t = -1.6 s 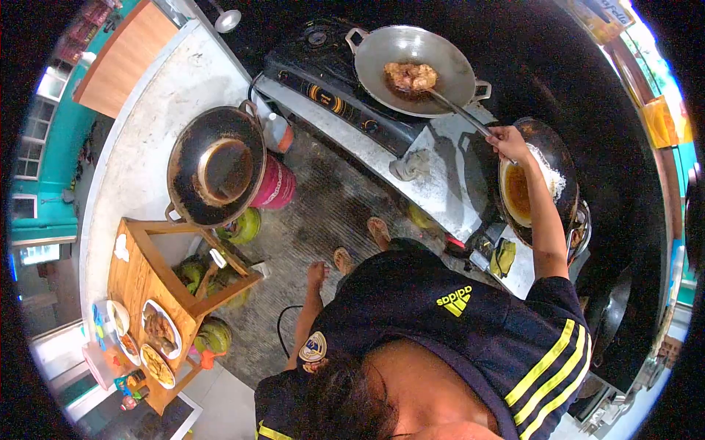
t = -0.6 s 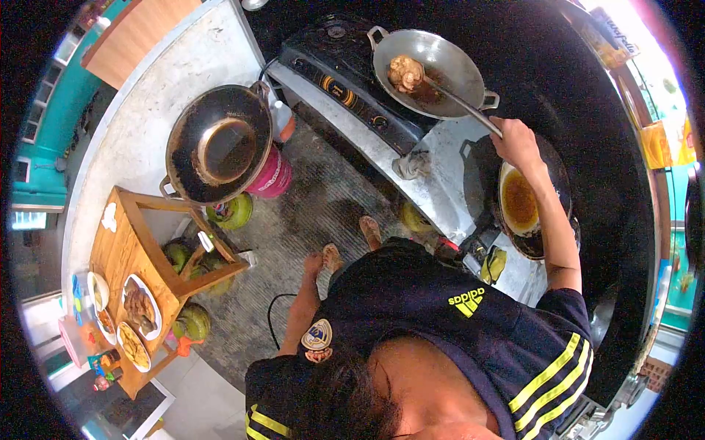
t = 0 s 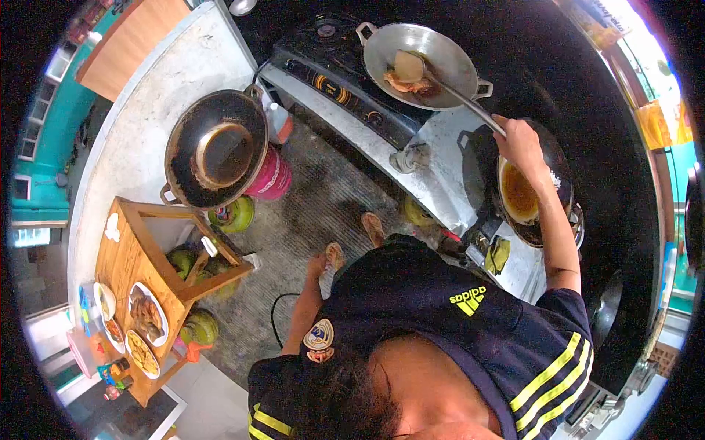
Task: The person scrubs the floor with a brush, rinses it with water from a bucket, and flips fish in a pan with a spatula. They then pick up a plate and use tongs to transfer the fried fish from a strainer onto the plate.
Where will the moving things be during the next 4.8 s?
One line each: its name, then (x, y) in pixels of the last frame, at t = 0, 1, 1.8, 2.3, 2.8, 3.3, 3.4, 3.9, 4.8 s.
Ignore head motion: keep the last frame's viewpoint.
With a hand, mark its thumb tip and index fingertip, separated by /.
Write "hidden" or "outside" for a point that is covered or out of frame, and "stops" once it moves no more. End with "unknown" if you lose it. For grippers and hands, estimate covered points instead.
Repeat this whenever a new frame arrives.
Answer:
long metal spatula: (452, 93) (467, 97) (457, 63) (462, 68) (464, 66) (469, 66) (466, 67) (473, 67) (463, 65)
piece of fried fish: (405, 80) (416, 71) (425, 73) stops
right hand: (501, 135)/(497, 118) (505, 129)/(504, 121) (494, 103)/(492, 91) (502, 102)/(500, 91) (513, 102)/(507, 87) (513, 98)/(508, 85) (514, 99)/(508, 87) (520, 93)/(514, 82) (523, 88)/(514, 77)

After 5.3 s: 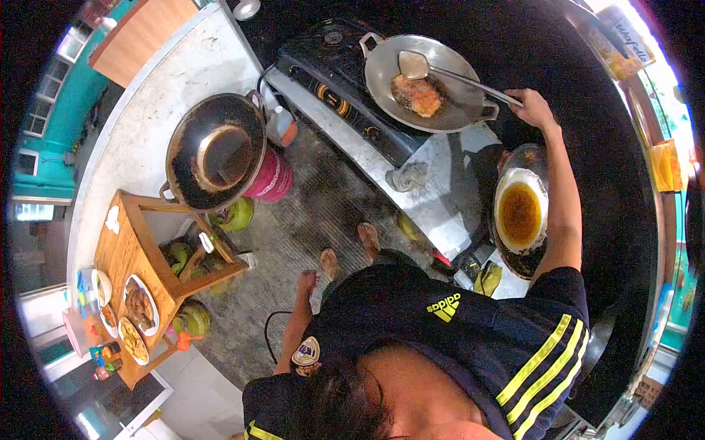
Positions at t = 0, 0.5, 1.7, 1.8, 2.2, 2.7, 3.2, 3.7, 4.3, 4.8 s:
long metal spatula: (460, 79) (460, 93) (463, 109) (461, 106) (462, 111) (454, 107) (466, 124) (456, 125) (449, 123) (446, 114)
right hand: (515, 106)/(509, 92) (524, 120)/(516, 109) (513, 146)/(510, 131) (510, 145)/(506, 129) (508, 150)/(507, 138) (497, 148)/(496, 135) (509, 164)/(508, 155) (492, 167)/(495, 157) (484, 165)/(488, 154) (485, 164)/(487, 152)

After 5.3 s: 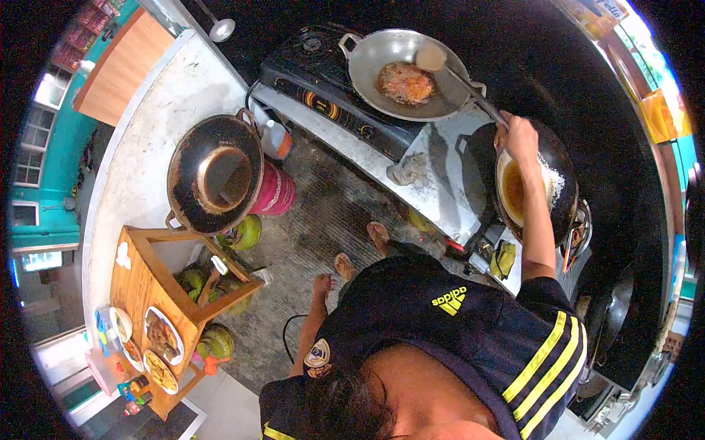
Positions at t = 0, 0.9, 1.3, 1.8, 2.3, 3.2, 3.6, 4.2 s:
long metal spatula: (466, 86) (470, 99) (461, 99) (454, 96) (459, 86) (462, 83) (474, 87) (461, 91)
right hand: (504, 126)/(503, 114) (521, 145)/(521, 132) (512, 143)/(512, 129) (505, 139)/(502, 126) (509, 131)/(509, 115) (507, 121)/(507, 109) (517, 122)/(517, 112) (510, 126)/(510, 114)

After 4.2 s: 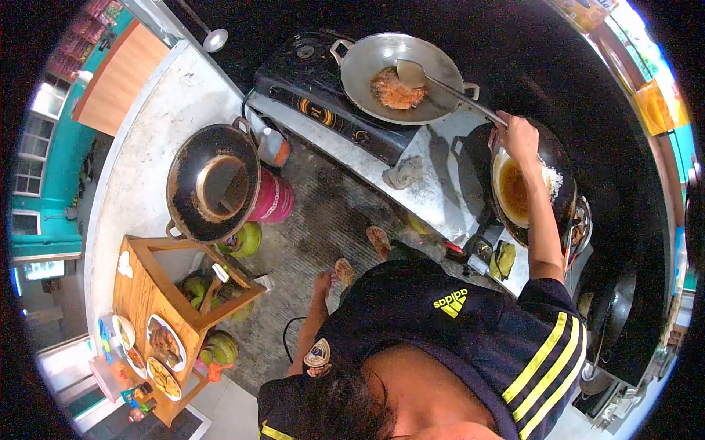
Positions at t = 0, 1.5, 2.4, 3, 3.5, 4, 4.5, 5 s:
long metal spatula: (453, 92) (441, 91) (431, 95) (423, 101) (433, 109) stops
black stove knob: (360, 137) (360, 137) (360, 137) (360, 137) (360, 137) (361, 139) (373, 130) (378, 131)
left hand: (331, 271)/(334, 272) (332, 279)/(333, 278) (331, 280)/(336, 282) (325, 284)/(327, 286) (360, 314)/(350, 310) (378, 326)/(359, 320) (378, 324)/(359, 318) (366, 319)/(354, 317)
right hand: (502, 125)/(501, 113) (495, 130)/(494, 115) (474, 138)/(467, 123) (457, 148)/(458, 132) (369, 174)/(368, 183) (359, 136)/(357, 146) (381, 122)/(371, 134) (369, 180)/(367, 185)

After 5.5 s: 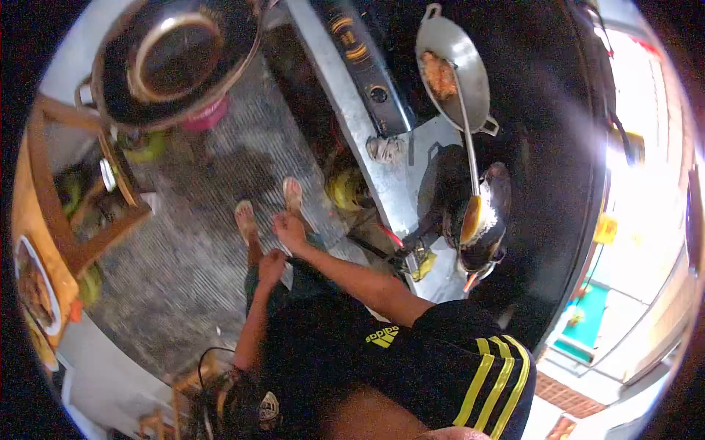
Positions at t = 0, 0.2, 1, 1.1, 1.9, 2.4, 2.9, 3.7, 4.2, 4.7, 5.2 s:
left hand: (287, 250)/(285, 252) (325, 242)/(335, 251) (433, 314)/(429, 327) (426, 313)/(421, 323) (298, 335)/(288, 332) (255, 369)/(256, 361) (94, 351)/(82, 320) (82, 259)/(87, 244) (57, 245)/(60, 237) (59, 233)/(55, 236) (69, 263)/(61, 255)
right hand: (275, 216)/(275, 217) (270, 186)/(263, 185) (426, 324)/(416, 319) (435, 327)/(427, 322) (370, 322)/(372, 317) (327, 317)/(327, 318) (268, 285)/(271, 284) (260, 325)/(260, 324) (263, 306)/(262, 304) (245, 316)/(251, 317) (247, 316)/(256, 315)

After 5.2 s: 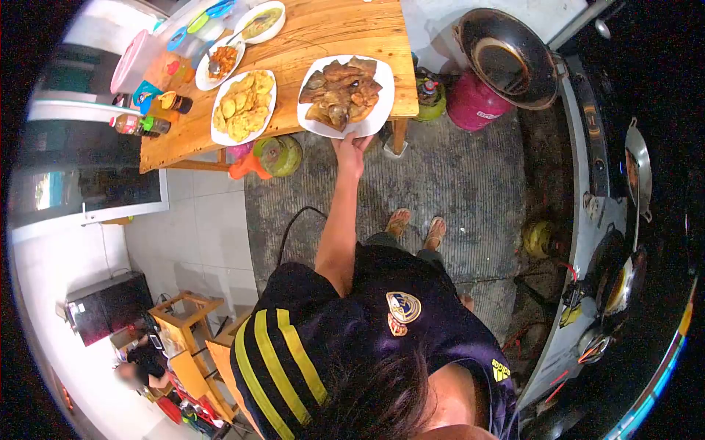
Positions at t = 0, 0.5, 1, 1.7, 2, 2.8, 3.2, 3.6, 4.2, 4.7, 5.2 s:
white plate of fried fish: (346, 96) (338, 100) (337, 113) (461, 179) (509, 197) (584, 286) (601, 314) (604, 311) stops
orange-handled metal tongs: (595, 351) (595, 351) (595, 351) (595, 351) (595, 351) (595, 351) (595, 351) (610, 283) (614, 324) (608, 317) (609, 317)
left hand: (354, 133)/(336, 123) (315, 134)/(323, 123) (299, 144)/(311, 132) (421, 185)/(427, 172) (485, 184)/(483, 179) unknown
right hand: (456, 290)/(458, 295) (461, 286)/(459, 288) (458, 300)/(455, 304) (463, 332)/(461, 333) (478, 341)/(476, 343) (583, 349)/(583, 365) (605, 311)/(612, 325) (609, 298)/(615, 310) (616, 338)/(610, 334) (613, 332)/(607, 330) (612, 332)/(607, 330)

